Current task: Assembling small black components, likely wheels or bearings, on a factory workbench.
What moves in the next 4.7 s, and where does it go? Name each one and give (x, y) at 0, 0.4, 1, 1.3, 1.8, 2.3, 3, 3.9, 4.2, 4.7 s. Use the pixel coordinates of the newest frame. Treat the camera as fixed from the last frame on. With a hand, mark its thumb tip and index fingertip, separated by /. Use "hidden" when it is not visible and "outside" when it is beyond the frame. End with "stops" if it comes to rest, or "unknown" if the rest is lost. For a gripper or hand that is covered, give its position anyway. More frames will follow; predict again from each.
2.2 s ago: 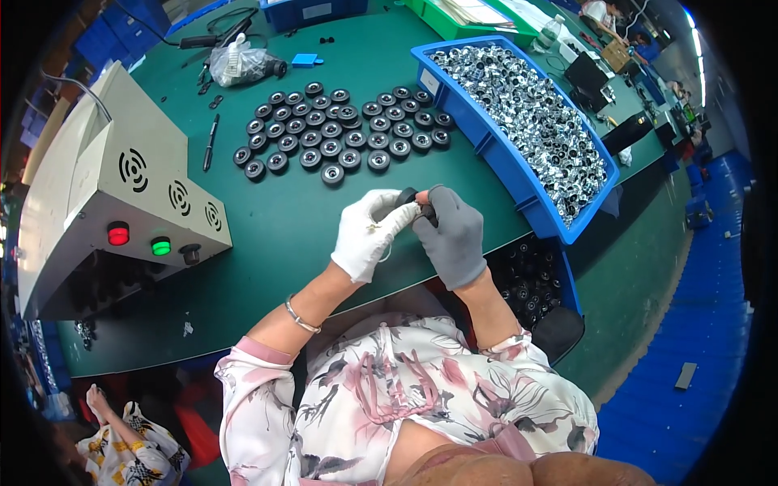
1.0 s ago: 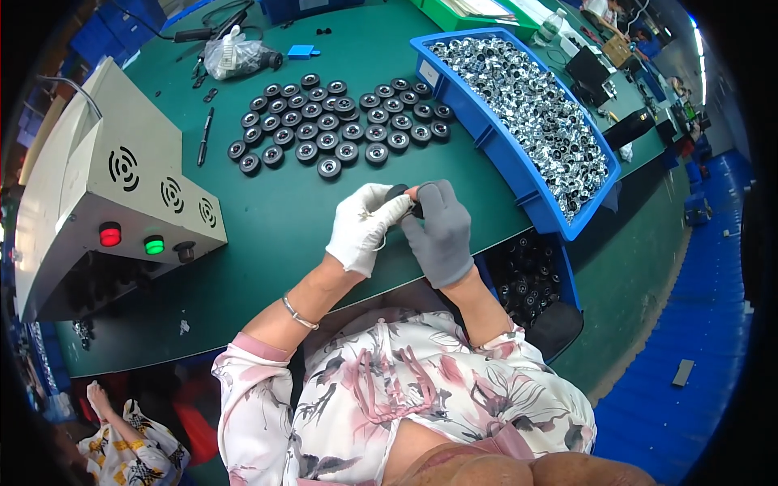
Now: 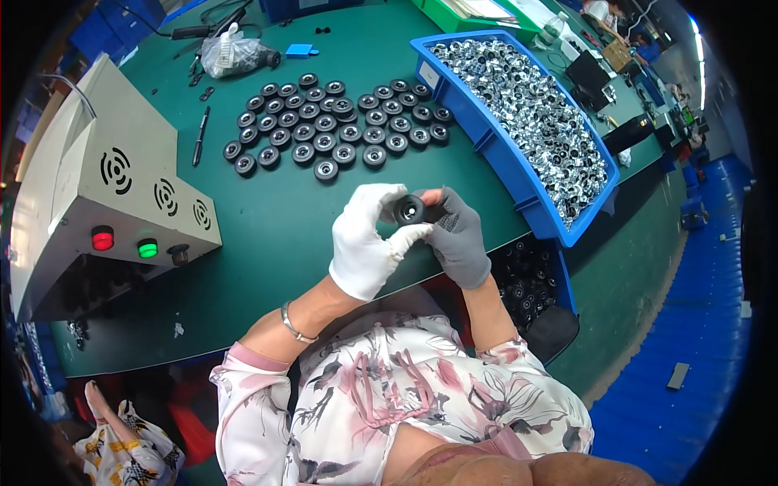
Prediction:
chrome wheel hub: (411, 211) (411, 214) (413, 218) (412, 219) (425, 219) (410, 226) (440, 213) (433, 216) stops
left hand: (421, 228)/(397, 191) (424, 233)/(399, 190) (426, 239)/(402, 187) (426, 241)/(401, 189) (414, 229)/(414, 200) (388, 196)/(406, 209) (378, 190)/(396, 207) (379, 191)/(396, 205) (382, 194)/(398, 207) (398, 210)/(406, 206)
right hand: (415, 227)/(421, 202) (420, 225)/(415, 204) (425, 224)/(417, 206) (423, 224)/(415, 208) (422, 227)/(430, 214) (408, 232)/(425, 224) (448, 211)/(444, 213) (441, 212)/(439, 214) stops

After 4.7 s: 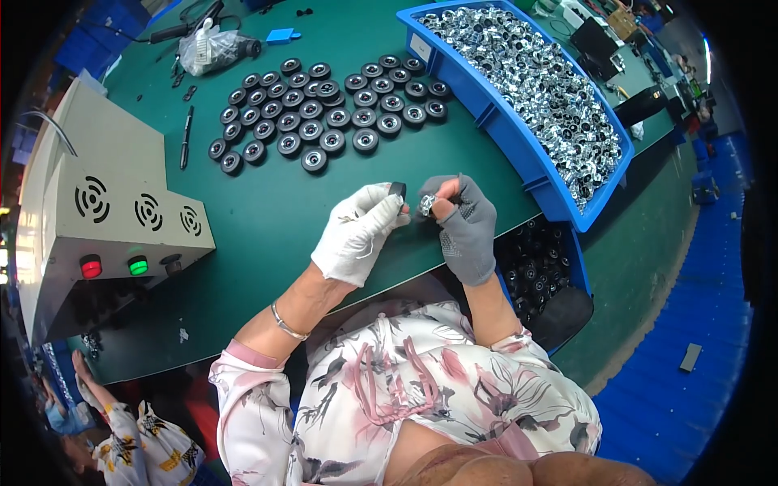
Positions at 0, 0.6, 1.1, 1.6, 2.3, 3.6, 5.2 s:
black rubber tire: (397, 196) (400, 190) (397, 201) (404, 196) (397, 179) (395, 190) (409, 193)
left hand: (393, 200)/(402, 193) (386, 188)/(398, 184) (388, 185)/(396, 166) (400, 199)/(405, 171) (396, 197)/(391, 183) (388, 187)/(397, 181) (408, 211)/(400, 177)
right hand: (436, 198)/(438, 198) (404, 210)/(406, 197) (405, 214)/(407, 207) (406, 215)/(407, 203) (414, 187)/(400, 182) (401, 209)/(410, 205) (423, 189)/(424, 209)

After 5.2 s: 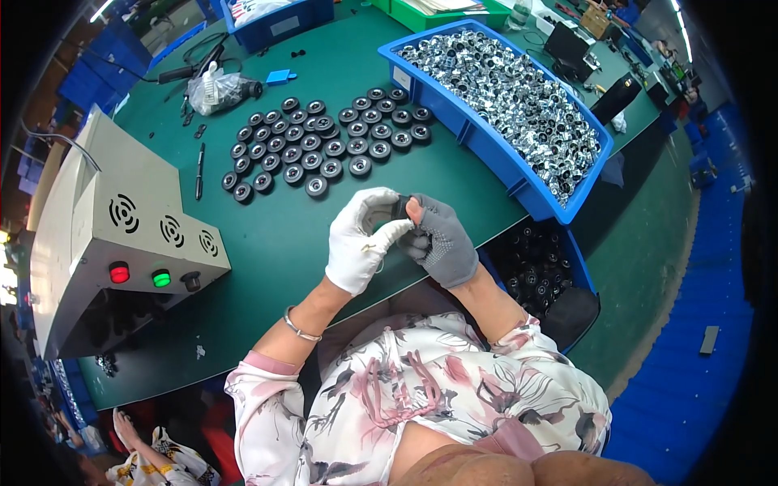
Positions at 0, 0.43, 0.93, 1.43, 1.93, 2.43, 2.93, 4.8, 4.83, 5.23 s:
black rubber tire: (402, 208) (384, 204) (397, 212) (399, 206) (388, 202) (390, 200) (379, 201) (412, 306) (412, 305) (406, 297)
chrome wheel hub: hidden (425, 206) (419, 204) (409, 205) (397, 205) (397, 203) (387, 204) hidden hidden hidden
left hand: (403, 225)/(394, 196) (392, 217)/(377, 186) (405, 228)/(396, 195) (405, 223)/(398, 189) (391, 210)/(390, 197) (391, 207)/(392, 193) (386, 208)/(388, 197) (416, 310)/(414, 295) (416, 310)/(413, 297) (413, 299)/(408, 294)
right hand: (414, 202)/(416, 221) (429, 213)/(410, 193) (417, 217)/(415, 195) (408, 216)/(420, 201) (407, 215)/(404, 197) (405, 213)/(407, 200) (401, 216)/(397, 194) (429, 322)/(418, 301) (429, 321)/(419, 301) (422, 304)/(419, 293)

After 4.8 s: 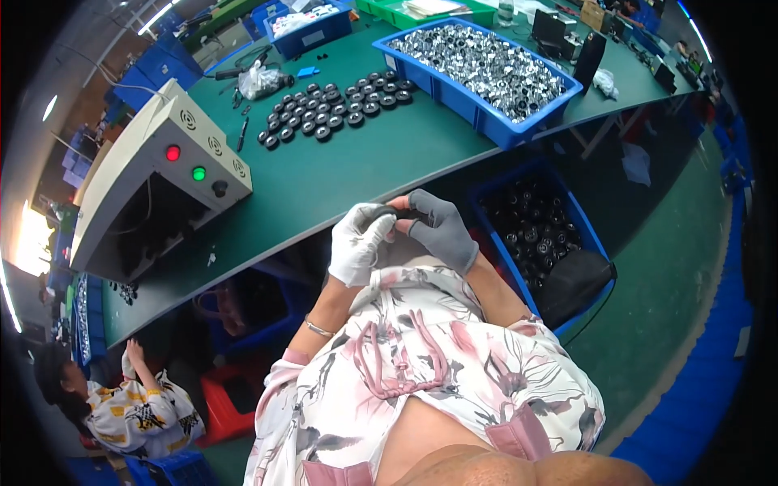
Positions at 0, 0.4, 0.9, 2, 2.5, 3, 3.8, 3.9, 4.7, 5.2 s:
black rubber tire: (384, 214) (402, 243) (408, 243) (405, 246) (407, 241) (405, 253) (405, 235) (404, 235) (407, 235) (400, 216)
chrome wheel hub: hidden hidden hidden hidden hidden hidden (407, 239) (406, 238) (405, 236) (390, 214)
left hand: (389, 221)/(388, 211) (407, 246)/(404, 243) (409, 244)/(411, 242) (405, 248)/(409, 244) (410, 248)/(406, 240) (403, 258)/(402, 252) (406, 244)/(402, 226) (404, 242)/(405, 231) (395, 233)/(409, 237) (402, 222)/(404, 210)
right hand: (399, 228)/(389, 208) (415, 250)/(414, 241) (416, 253)/(417, 243) (416, 257)/(415, 254) (414, 245)/(406, 232) (414, 255)/(407, 248) (414, 235)/(405, 224) (414, 235)/(405, 225) (404, 251)/(404, 224) (400, 231)/(394, 202)

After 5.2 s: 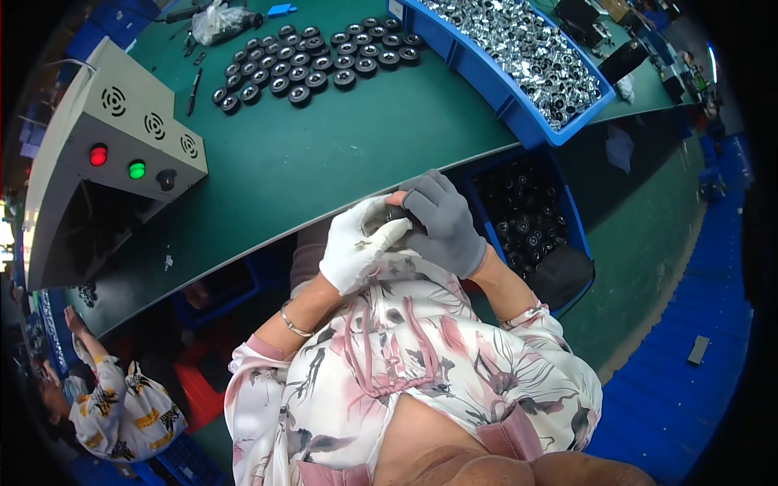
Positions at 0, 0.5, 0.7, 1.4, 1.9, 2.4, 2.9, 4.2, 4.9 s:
black rubber tire: (399, 215) (372, 190) (365, 174) (334, 125) (332, 117) (333, 117) (339, 107) (342, 125) (349, 124)
chrome wheel hub: (389, 215) (374, 190) (366, 174) (336, 125) (335, 117) (338, 112) (342, 108) (343, 125) (353, 123)
left hand: (402, 223)/(401, 203) (363, 183)/(390, 187) (336, 156)/(380, 165) (309, 109)/(353, 112) (312, 101)/(345, 107) (314, 103)/(335, 102) (320, 109)/(335, 108) (329, 115)/(358, 113) (333, 115)/(363, 116)
right hand: (399, 234)/(396, 202) (375, 209)/(372, 172) (360, 193)/(362, 155) (334, 142)/(333, 112) (330, 131)/(330, 103) (334, 129)/(338, 95) (336, 128)/(340, 93) (351, 122)/(345, 106) (345, 140)/(344, 111)

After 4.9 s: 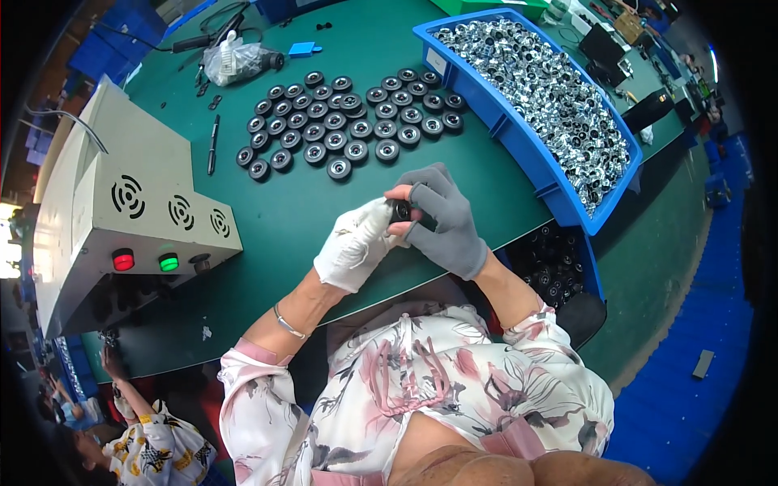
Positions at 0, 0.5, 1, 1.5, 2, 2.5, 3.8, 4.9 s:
black rubber tire: (400, 211) (401, 218) (410, 223) (406, 222) (406, 214) (383, 212) (404, 203) (382, 205)
left hand: (385, 206)/(412, 200) (394, 214)/(416, 207) (417, 233)/(418, 209) (424, 233)/(408, 218) (419, 225)/(413, 203) (398, 217)/(398, 204) (394, 210)/(402, 194) (389, 205)/(383, 199)
right hand: (395, 228)/(395, 197) (394, 236)/(396, 203) (404, 235)/(400, 207) (409, 234)/(405, 209) (406, 226)/(404, 202) (425, 243)/(424, 214) (411, 213)/(404, 192) (404, 209)/(408, 200)

